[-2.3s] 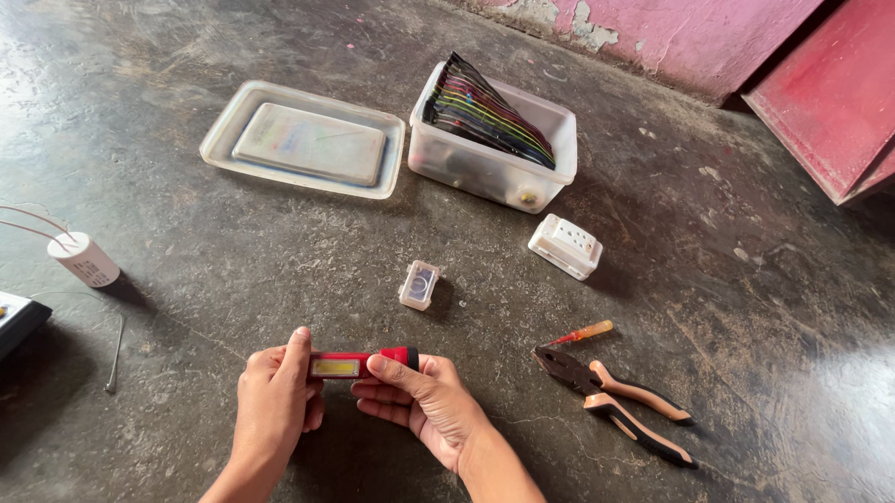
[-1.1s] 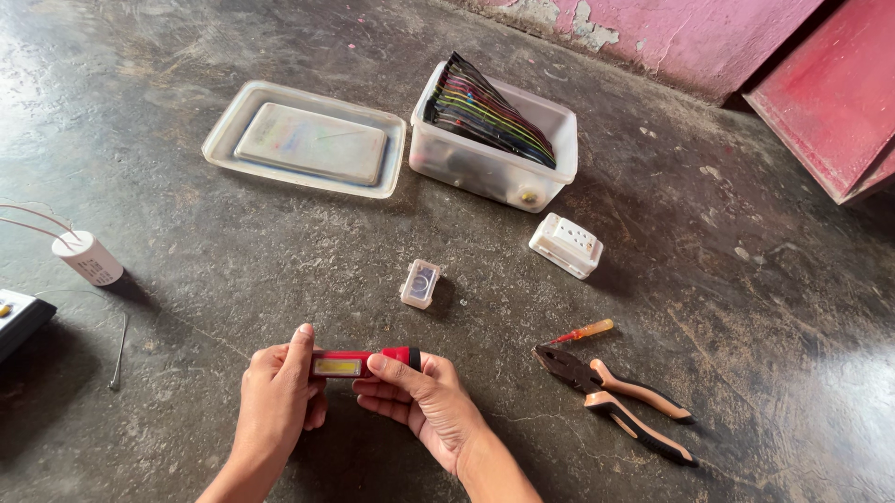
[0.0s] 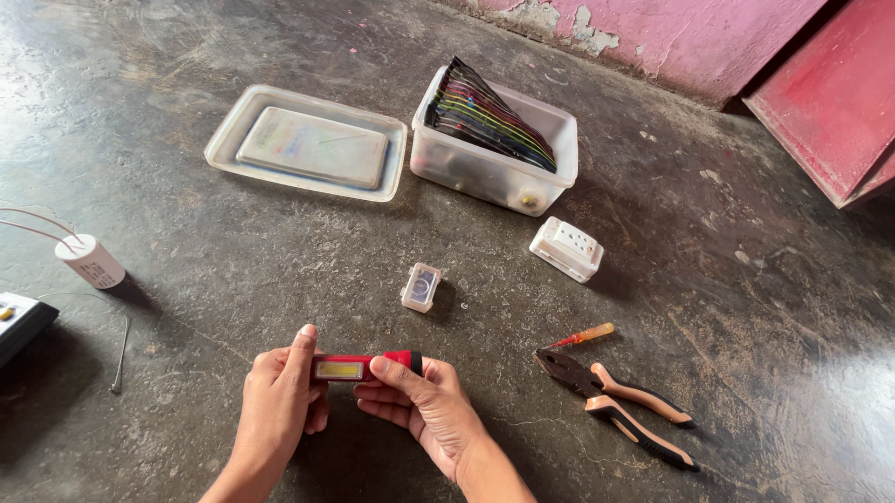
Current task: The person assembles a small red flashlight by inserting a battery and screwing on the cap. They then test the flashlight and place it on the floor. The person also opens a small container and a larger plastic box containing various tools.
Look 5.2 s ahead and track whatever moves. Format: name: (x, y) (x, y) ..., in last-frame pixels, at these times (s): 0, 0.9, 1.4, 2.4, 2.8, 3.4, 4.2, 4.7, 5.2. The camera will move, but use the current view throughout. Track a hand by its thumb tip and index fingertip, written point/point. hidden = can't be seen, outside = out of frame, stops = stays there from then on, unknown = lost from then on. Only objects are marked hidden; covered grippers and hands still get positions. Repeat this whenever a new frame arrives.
red flashlight: (357, 367) (358, 366) (389, 360) (363, 407) (372, 436) (383, 432) (376, 424) (374, 420) (386, 396)
left hand: (308, 325)/(326, 384) (309, 322)/(325, 387) (359, 387)/(365, 369) (357, 427)/(374, 367) (372, 453)/(379, 366) (376, 451)/(392, 362) (369, 441)/(383, 389) (374, 447)/(384, 389) (385, 452)/(380, 397)
right hand: (382, 358)/(371, 368) (387, 352)/(371, 367) (415, 353)/(404, 347) (362, 427)/(380, 355) (364, 461)/(393, 364) (378, 456)/(384, 384) (366, 449)/(374, 380) (363, 445)/(374, 378) (384, 413)/(384, 377)

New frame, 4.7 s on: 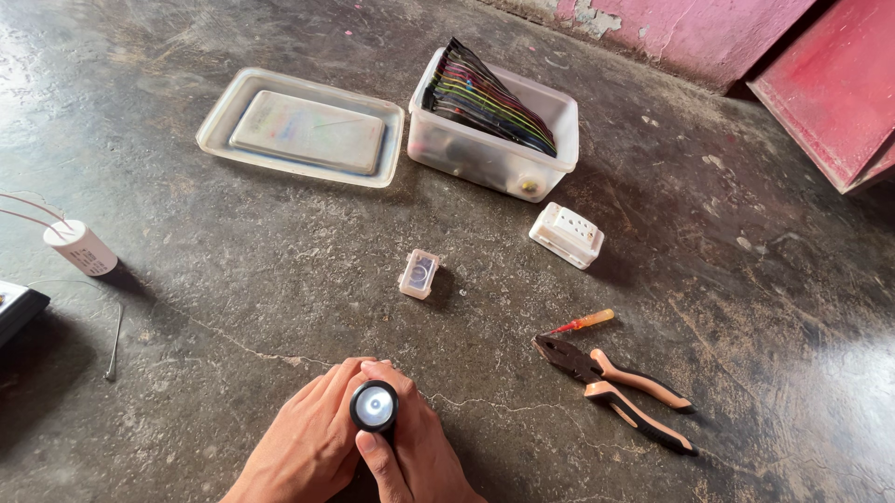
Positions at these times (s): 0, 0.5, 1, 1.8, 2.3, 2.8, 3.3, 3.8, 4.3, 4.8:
red flashlight: (373, 405) (385, 382) (372, 388) (381, 386) (395, 382) (386, 390) (272, 326) (158, 321) (69, 327) (75, 344)
left hand: (374, 433)/(384, 375) (386, 437)/(380, 383) (371, 426)/(377, 348) (357, 403)/(371, 357) (362, 415)/(382, 355) (362, 415)/(370, 361) (268, 331)/(299, 331) (171, 347)/(141, 321) (81, 355)/(33, 344) (85, 368)/outside
right hand: (363, 431)/(373, 364) (384, 399)/(383, 363) (385, 396)/(390, 356) (374, 397)/(388, 358) (367, 401)/(386, 357) (362, 407)/(381, 359) (337, 420)/(363, 360) (335, 415)/(343, 377) (339, 415)/(346, 378) (339, 418)/(345, 386)

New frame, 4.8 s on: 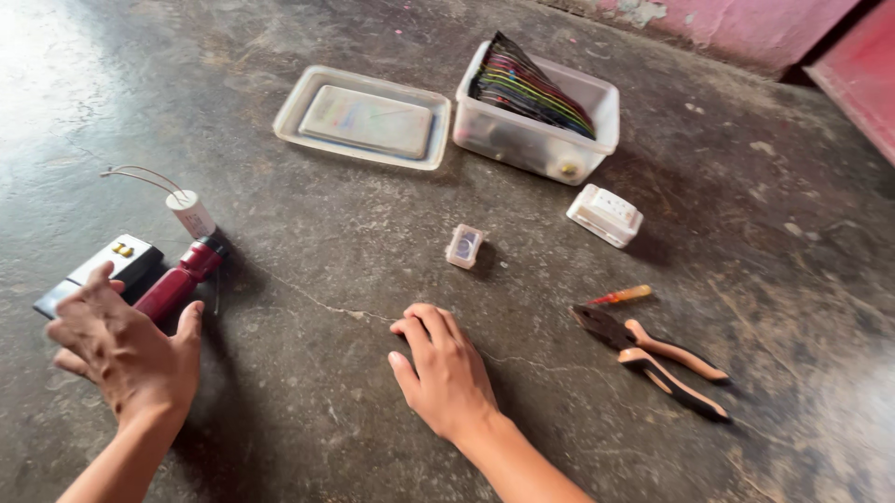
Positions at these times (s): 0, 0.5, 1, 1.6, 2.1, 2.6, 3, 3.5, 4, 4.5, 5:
small clear hinged plastic case: (464, 246) (464, 246) (464, 246) (464, 246) (464, 246) (472, 242) (505, 159) (520, 198) (458, 224) (421, 277) (383, 297)
left hand: (194, 313)/(103, 274) (323, 204)/(378, 167) (456, 125)/(492, 74) (490, 261)/(486, 236) (496, 250)/(466, 208) (485, 239)/(471, 234) (514, 148)/(496, 138) (513, 231)/(517, 183) (446, 241)/(441, 221) (411, 291)/(416, 264) (356, 291)/(371, 280)
right hand: (394, 359)/(398, 333) (536, 270)/(519, 257) (593, 194)/(578, 185) (566, 240)/(553, 233) (549, 264)/(539, 256) (503, 245)/(500, 235) (513, 159)/(493, 153) (524, 190)/(496, 215) (481, 237)/(461, 209) (447, 291)/(428, 267) (393, 304)/(376, 294)

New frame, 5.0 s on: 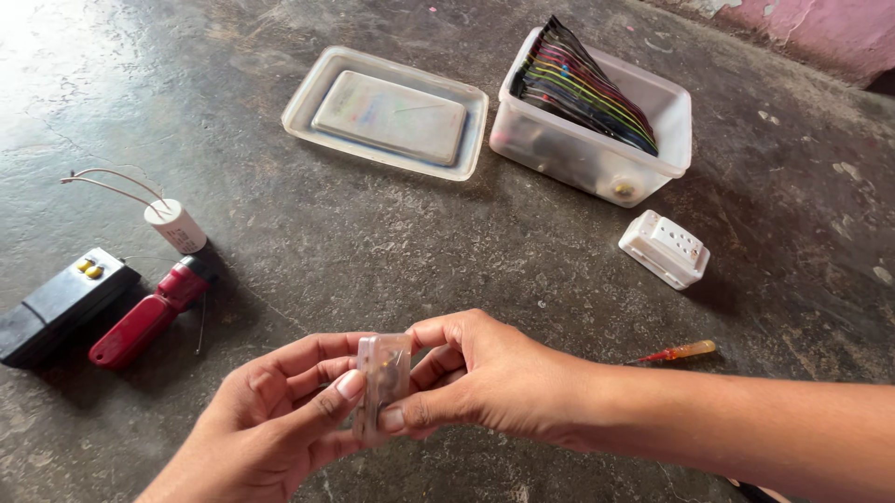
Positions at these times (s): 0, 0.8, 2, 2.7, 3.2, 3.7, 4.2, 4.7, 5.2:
small clear hinged plastic case: (382, 384) (367, 361) (386, 369) (390, 377) (385, 387) (355, 357) (291, 351) (369, 344) (276, 338)
bunch of small metal rings and hardware: (387, 383) (374, 362) hidden (389, 389) (410, 402) (375, 357) (369, 357) (364, 357) (358, 358)
left hand: (347, 377)/(371, 348) (354, 382)/(356, 344) (409, 409)/(387, 350) (405, 418)/(397, 362) (344, 362)/(381, 365) (341, 327)/(351, 336) (346, 384)/(309, 330) (404, 386)/(398, 302) (274, 357)/(274, 303)
right hand: (391, 421)/(373, 383) (369, 397)/(369, 386) (408, 351)/(420, 346) (417, 363)/(397, 326) (428, 357)/(401, 337) (410, 319)/(386, 311) (339, 321)/(287, 310) (390, 297)/(373, 312) (356, 322)/(339, 306)

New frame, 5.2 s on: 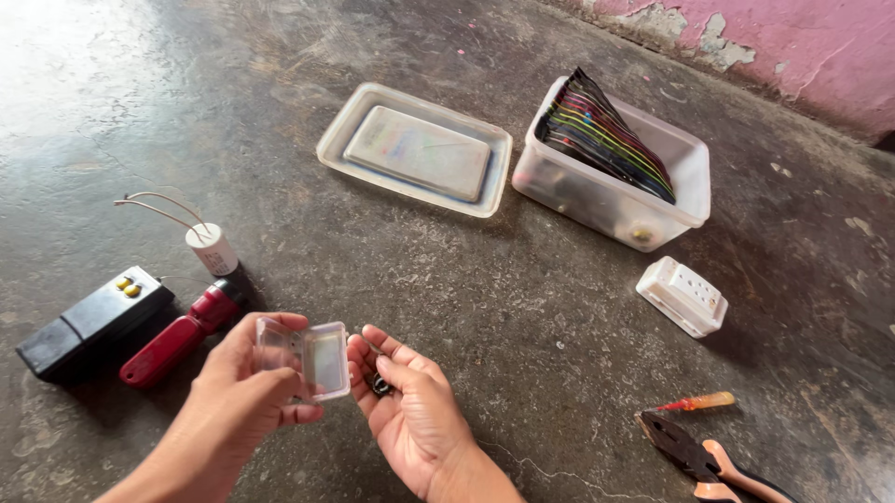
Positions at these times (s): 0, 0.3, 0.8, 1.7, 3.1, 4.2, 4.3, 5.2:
small clear hinged plastic case: (308, 361) (303, 365) (297, 368) (299, 382) (320, 409) (316, 384) (314, 401) (313, 391)
bunch of small metal rings and hardware: (382, 383) (393, 383) (382, 397) (358, 428) hidden hidden hidden hidden
left hand: (300, 378)/(301, 324) (298, 379)/(294, 331) (306, 364)/(316, 347) (292, 352)/(320, 345) (293, 352)/(346, 353) (312, 389)/(301, 365) (303, 403)/(293, 374) (285, 402)/(291, 353)
right hand: (382, 347)/(365, 330) (388, 353)/(374, 336) (419, 339)/(403, 367) (361, 413)/(341, 373) (352, 388)/(362, 377) (327, 398)/(329, 367) (319, 407)/(320, 378) (329, 398)/(333, 362)

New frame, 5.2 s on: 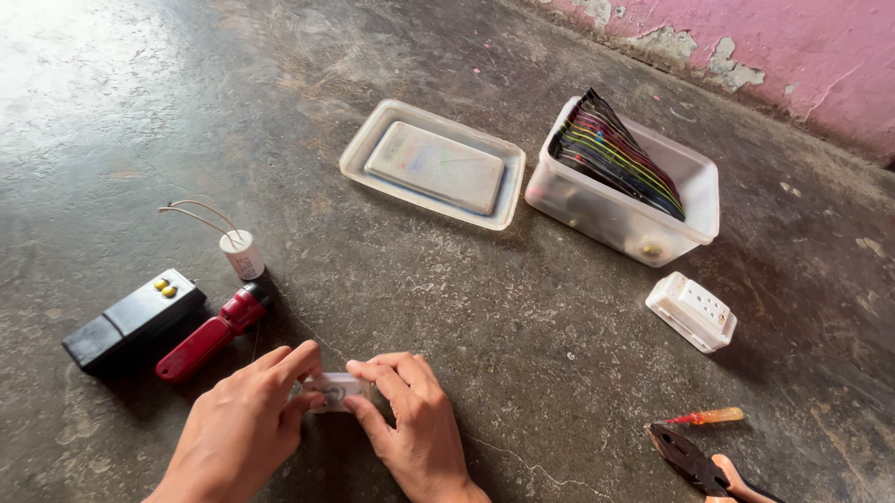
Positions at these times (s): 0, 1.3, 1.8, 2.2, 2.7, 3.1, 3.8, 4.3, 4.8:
small clear hinged plastic case: (334, 393) (265, 354) stops
black device with two yellow buttons: (133, 323) (80, 337) outside (218, 283) (407, 403) (378, 395) (245, 297) (56, 262) (114, 315)
left hand: (308, 402)/(314, 356) (88, 388)/(61, 345) (11, 324)/outside (158, 341)/(153, 228) (326, 377)/(337, 358) (350, 382)/(351, 341) (211, 319)/(197, 281) (60, 295)/(7, 275) (83, 386)/(115, 330)
right hand: (350, 399)/(354, 365) outside/(234, 493) (379, 417)/(325, 389) (436, 346)/(413, 120) (456, 415)/(449, 335) (393, 451)/(409, 343) (398, 391)/(375, 293) (393, 342)/(373, 315) (409, 336)/(390, 317)

